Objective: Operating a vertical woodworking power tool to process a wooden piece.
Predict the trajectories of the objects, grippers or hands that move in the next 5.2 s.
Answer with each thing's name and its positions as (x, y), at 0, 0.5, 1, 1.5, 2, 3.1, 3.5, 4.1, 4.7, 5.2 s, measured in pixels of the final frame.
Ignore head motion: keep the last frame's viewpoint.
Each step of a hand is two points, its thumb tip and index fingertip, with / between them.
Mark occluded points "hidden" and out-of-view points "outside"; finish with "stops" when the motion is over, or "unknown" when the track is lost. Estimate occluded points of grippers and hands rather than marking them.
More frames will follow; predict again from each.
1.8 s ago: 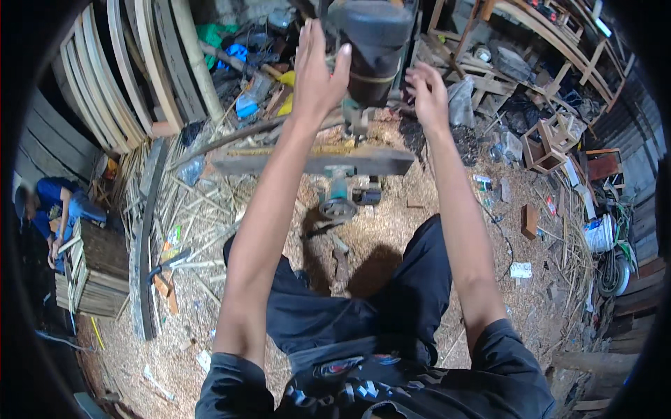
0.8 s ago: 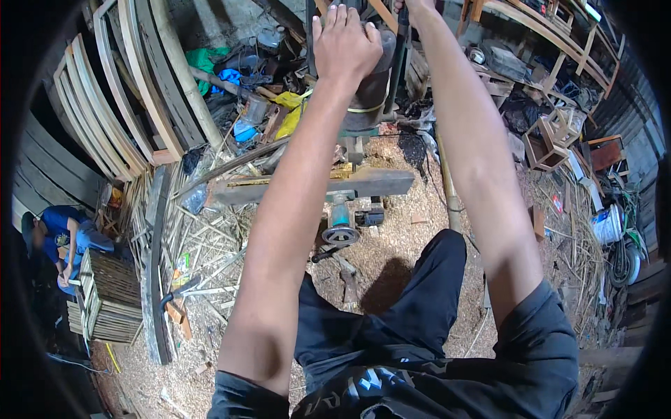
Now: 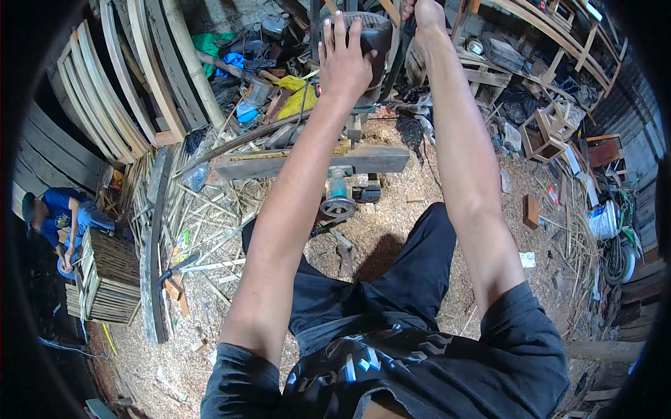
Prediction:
black feed lever: (399, 50) (407, 50) (408, 66) (407, 82) (403, 96) (399, 38) (391, 42) stops
left hand: (371, 52)/(358, 20) (373, 55)/(357, 25) (373, 58)/(358, 29) (370, 68)/(354, 34) (344, 126)/(325, 97) (373, 76)/(346, 43) (344, 107)/(322, 78) (320, 228)/(304, 213) (326, 247)/(311, 231) (330, 251)/(314, 231)
right hand: outside/(408, 1) (418, 1)/(405, 12) (425, 24)/(415, 36) (426, 49)/(422, 68) (431, 70)/(423, 88) (404, 7)/(403, 13) (405, 86)/(397, 84) (353, 231)/(364, 207) (349, 253)/(359, 227) (348, 248)/(358, 223)

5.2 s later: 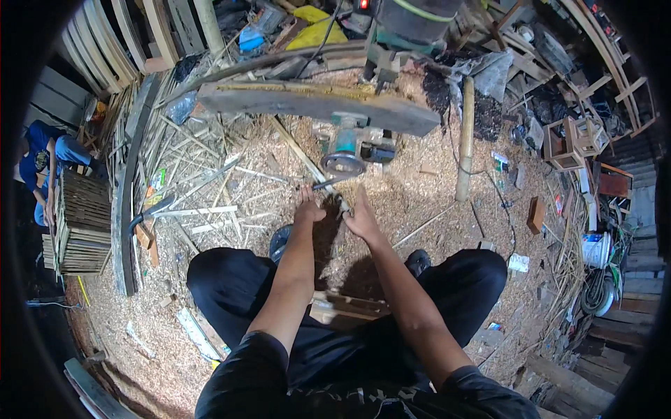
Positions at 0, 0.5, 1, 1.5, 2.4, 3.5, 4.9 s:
black feed lever: outside outside outside outside outside (500, 41) outside
dark cylindrical mortiser motor head: (417, 15) (417, 15) (417, 15) (417, 15) outside outside (424, 5)
left hand: (322, 210)/(306, 184) (303, 157)/(283, 139) (368, 0)/outside outside outside (427, 16)/outside outside
right hand: (345, 213)/(362, 186) (392, 152)/(414, 126) (468, 31)/(479, 19) outside unknown

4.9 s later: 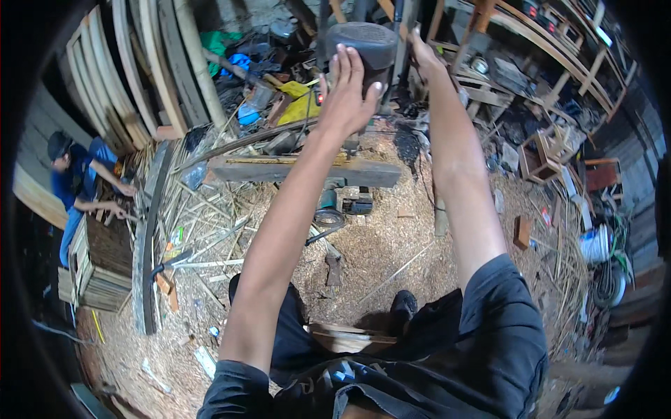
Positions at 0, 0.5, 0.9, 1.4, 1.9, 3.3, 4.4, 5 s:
black feed lever: (397, 47) (397, 47) (397, 47) (397, 47) (397, 47) (397, 47) (401, 72) (404, 94)
dark cylindrical mortiser motor head: (363, 61) (363, 61) (363, 61) (363, 61) (363, 61) (363, 61) (358, 66) (355, 72)
left hand: (375, 83)/(345, 46) (312, 219)/(299, 202) (320, 254)/(307, 239) (323, 263)/(309, 243) (314, 257)/(304, 235) (367, 31)/(353, 2) unknown
right hand: (412, 29)/(405, 39) (352, 224)/(358, 207) (336, 246)/(351, 220) (335, 248)/(351, 220) (342, 246)/(348, 219) outside (418, 18)/(408, 31) (425, 55)/(416, 64)

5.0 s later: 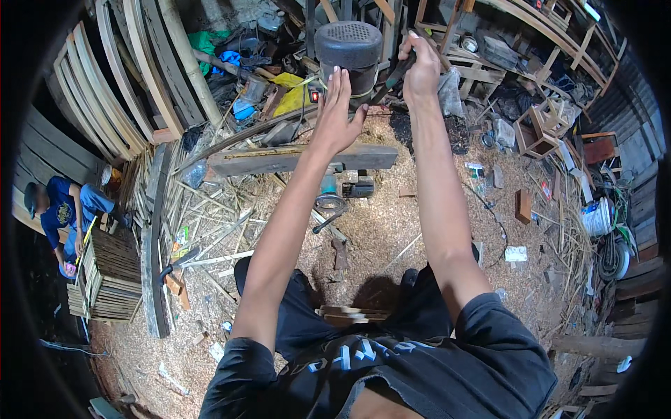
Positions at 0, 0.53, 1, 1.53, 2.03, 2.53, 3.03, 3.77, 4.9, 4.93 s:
black feed lever: (396, 75) (390, 98) (399, 65) (386, 47) (382, 18) hidden hidden hidden (379, 13) (379, 13)
dark cylindrical mortiser motor head: (348, 57) (348, 61) (350, 55) (359, 85) stops
left hand: (362, 105)/(341, 69) (360, 109)/(341, 70) (361, 104)/(344, 64) (366, 94)/(342, 56) (361, 93)/(343, 53) (317, 213)/(302, 203) (322, 238)/(313, 236) (330, 185)/(326, 186) (328, 148)/(318, 129) (328, 154)/(319, 140)
right hand: (413, 36)/(405, 45) (421, 86)/(410, 94) (447, 73)/(438, 70) outside/(381, 6) (386, 12)/(378, 13) (376, 193)/(373, 193) (339, 211)/(349, 199) (358, 200)/(358, 196) (361, 157)/(373, 136) (361, 161)/(371, 143)

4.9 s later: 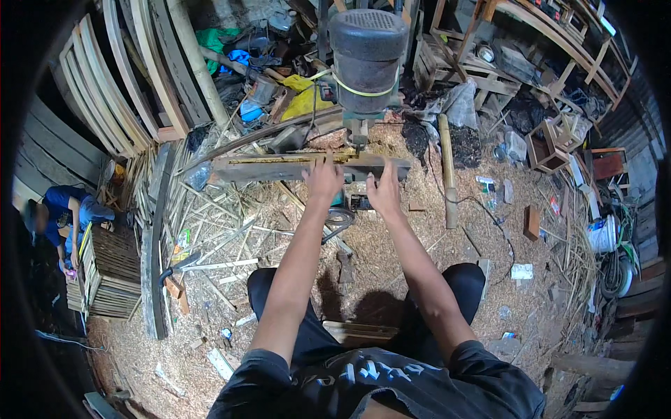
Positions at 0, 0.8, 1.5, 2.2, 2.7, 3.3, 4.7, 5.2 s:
left hand: (338, 166)/(329, 150) (335, 197)/(329, 197) (336, 193)/(336, 194) (334, 192)/(334, 194) (334, 193)/(332, 193) (334, 192)/(333, 192) (340, 194)/(337, 191) (340, 192)/(337, 192)
right hand: (372, 176)/(384, 157) (360, 214)/(373, 209) (363, 205)/(363, 213) (370, 204)/(363, 209) (368, 203)/(367, 207) (367, 202)/(374, 203) (368, 205)/(362, 210) (369, 204)/(362, 209)

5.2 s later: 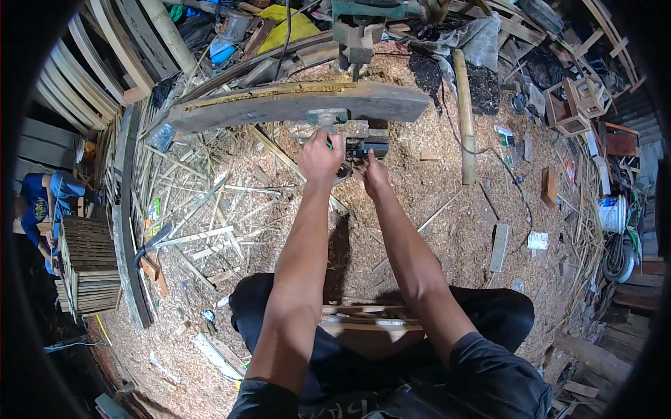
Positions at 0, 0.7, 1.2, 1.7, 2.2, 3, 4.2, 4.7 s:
right hand: (370, 150)/(360, 156) (391, 154)/(380, 148) (394, 164)/(379, 160) (376, 149)/(365, 151) (396, 155)/(379, 151) (361, 147)/(359, 152) (354, 154)/(366, 154) (360, 152)/(367, 158)

